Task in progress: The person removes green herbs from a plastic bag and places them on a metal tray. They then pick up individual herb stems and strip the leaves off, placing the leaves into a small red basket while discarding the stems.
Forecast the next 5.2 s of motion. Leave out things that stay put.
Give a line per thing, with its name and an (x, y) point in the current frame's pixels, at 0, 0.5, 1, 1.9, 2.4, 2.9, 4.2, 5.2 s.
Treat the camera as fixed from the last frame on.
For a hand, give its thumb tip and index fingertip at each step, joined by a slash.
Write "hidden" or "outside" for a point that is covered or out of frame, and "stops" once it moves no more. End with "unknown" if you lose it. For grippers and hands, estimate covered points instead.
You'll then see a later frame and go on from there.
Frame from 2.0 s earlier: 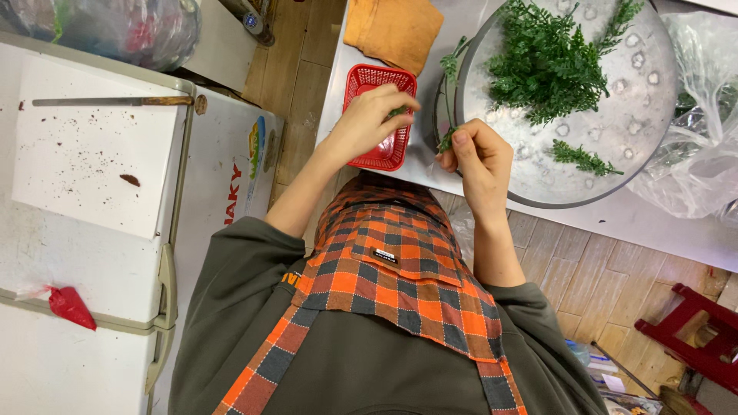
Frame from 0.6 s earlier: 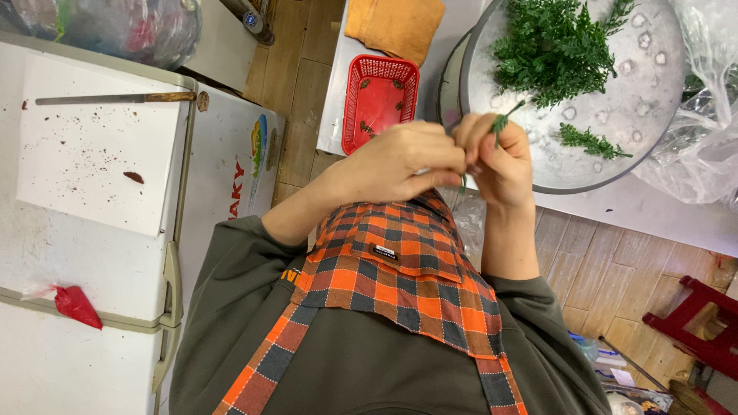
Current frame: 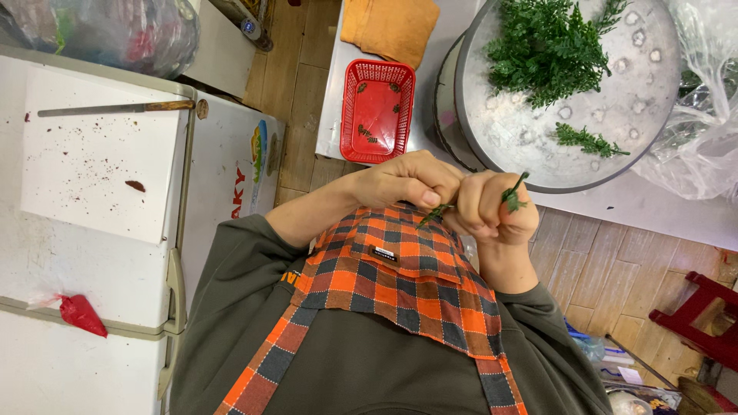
green herb sprig: (505, 201) (562, 153) (529, 160) (515, 204) (532, 189) (481, 149) (626, 172) (616, 101)
green herb sprig: (588, 141) (588, 141) (588, 141) (588, 141) (588, 141) (588, 141) (588, 141) (501, 151)
left hand: (432, 203)/(415, 200) (425, 178)/(433, 201) (463, 165)/(464, 140) (438, 229)/(429, 224) (407, 152)/(422, 170) (404, 115)/(407, 102) (426, 150)/(426, 160) (484, 177)/(500, 136)
right hand: (516, 205)/(497, 226) (571, 164)/(535, 187) (535, 170)/(498, 186) (526, 209)/(498, 241) (539, 200)/(505, 219) (465, 159)/(445, 151) (627, 196)/(596, 209) (518, 154)/(534, 142)

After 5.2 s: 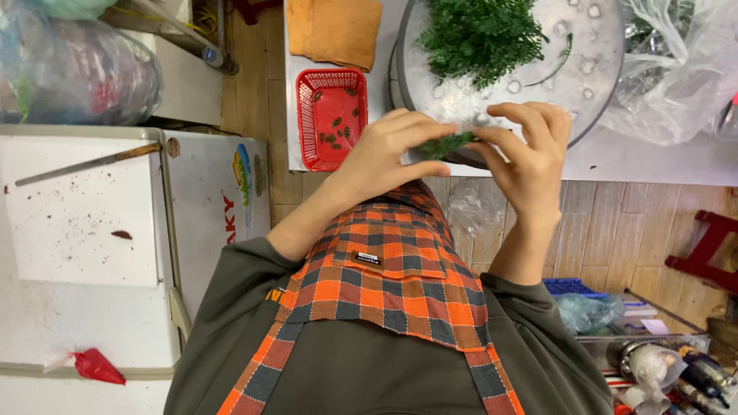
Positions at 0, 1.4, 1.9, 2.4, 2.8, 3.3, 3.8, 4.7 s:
green herb sprig: (450, 144) (493, 196) (398, 132) (357, 139) (410, 124) (370, 128) (439, 214) (394, 152)
left hand: (442, 172)/(448, 130) (362, 182)/(378, 212) (388, 133)/(398, 112) (346, 130)/(350, 146) (348, 125)/(352, 130) (363, 129)/(368, 108) (352, 210)/(372, 224) (386, 180)/(382, 140)
right hand: (474, 141)/(485, 127) (506, 181)/(492, 198) (415, 132)/(407, 159) (369, 128)/(386, 152) (421, 121)/(429, 155) (388, 132)/(389, 159) (460, 183)/(465, 206) (391, 158)/(389, 142)

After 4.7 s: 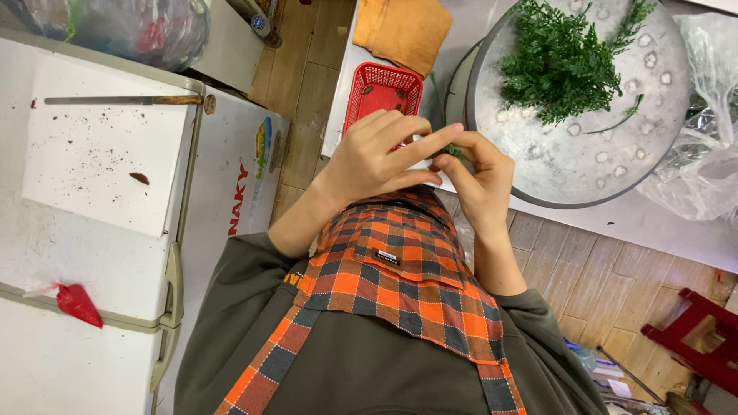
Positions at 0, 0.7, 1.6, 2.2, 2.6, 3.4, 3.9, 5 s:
green herb sprig: (451, 151) (440, 157) (507, 172) (439, 147) (443, 198) (478, 133) (478, 133) (468, 200)
left hand: (432, 178)/(442, 136) (436, 167)/(439, 170) (380, 127)/(388, 105) (438, 160)/(430, 146) (406, 191)/(418, 208) (440, 153)/(441, 123) (456, 136)/(457, 130) (448, 206)/(441, 210)
right hand: (439, 157)/(441, 141) (438, 184)/(434, 188) (532, 189)/(482, 190) (451, 154)/(448, 171) (496, 213)/(498, 224) (476, 132)/(465, 129) (438, 144)/(460, 126) (467, 214)/(473, 222)

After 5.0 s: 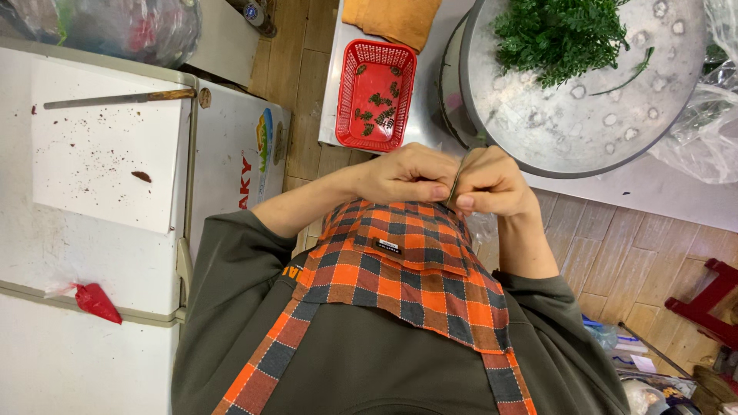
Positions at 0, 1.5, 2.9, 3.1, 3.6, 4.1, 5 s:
green herb sprig: (455, 184) (422, 143) (596, 132) stops
green herb sprig: hidden hidden hidden hidden (623, 54) (714, 55) (509, 98)
pile of leafy green herbs: (559, 32) (559, 32) (559, 32) (559, 32) (560, 46) (559, 28) (569, 47)
left hand: (441, 193)/(435, 198) (392, 144)/(394, 168) (453, 159)/(459, 145) (458, 169)/(466, 157) (478, 138)/(484, 101) (572, 152)/(611, 50) (506, 106)/(522, 70)
right hand: (463, 200)/(471, 208) (447, 177)/(447, 197) (645, 74)/(666, 68) (620, 54)/(637, 41) (660, 79)/(664, 78) (720, 105)/(712, 110) (486, 121)/(500, 121)

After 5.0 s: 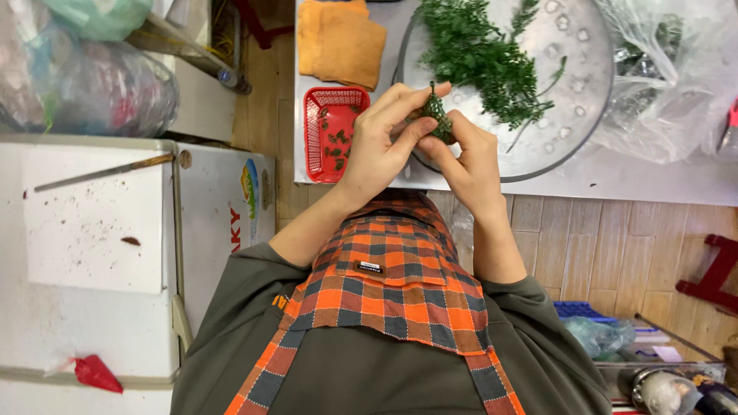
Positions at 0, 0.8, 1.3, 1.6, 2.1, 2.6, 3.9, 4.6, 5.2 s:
green herb sprig: (436, 113) (412, 144) (376, 126) (380, 137) (388, 181) (387, 199) (394, 141) (405, 191) hidden
left hand: (432, 120)/(437, 89) (392, 139)/(403, 137) (367, 128)/(358, 107) (378, 133)/(383, 127) (364, 183)/(376, 192) (359, 191)/(371, 204) (381, 140)/(374, 130) (381, 178)/(390, 164) (380, 189)/(387, 196)
right hand: (423, 136)/(437, 134) (435, 146)/(446, 186) (392, 128)/(405, 159) (389, 138)/(406, 167) (416, 167)/(433, 196) (421, 188)/(419, 216) (385, 154)/(399, 151) (440, 175)/(432, 201) (473, 171)/(443, 188)

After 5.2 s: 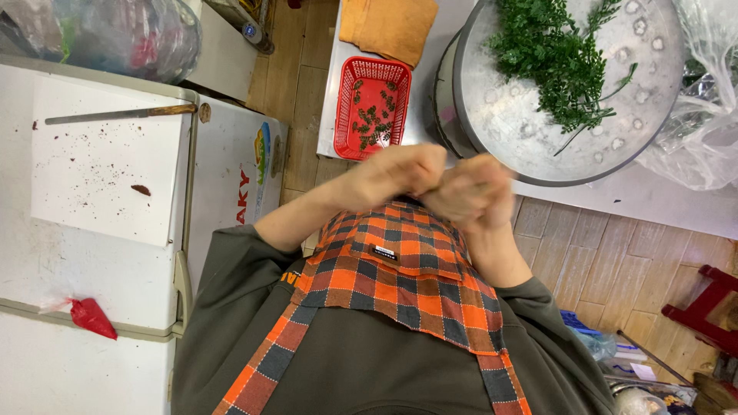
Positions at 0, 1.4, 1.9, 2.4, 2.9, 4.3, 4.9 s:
green herb sprig: hidden (462, 122) (454, 110) (448, 139) (497, 166) (398, 81) (413, 128)
left hand: (425, 179)/(429, 187) (433, 119)/(431, 98) (435, 127)/(442, 113) (444, 135)/(437, 127) (418, 130)/(413, 152) (391, 101)/(393, 114) (416, 131)/(416, 134)
right hand: (518, 174)/(480, 187) (480, 107)/(459, 81) (436, 127)/(431, 118) (422, 157)/(433, 142) (505, 169)/(498, 196) (467, 133)/(455, 122) (427, 129)/(419, 125)

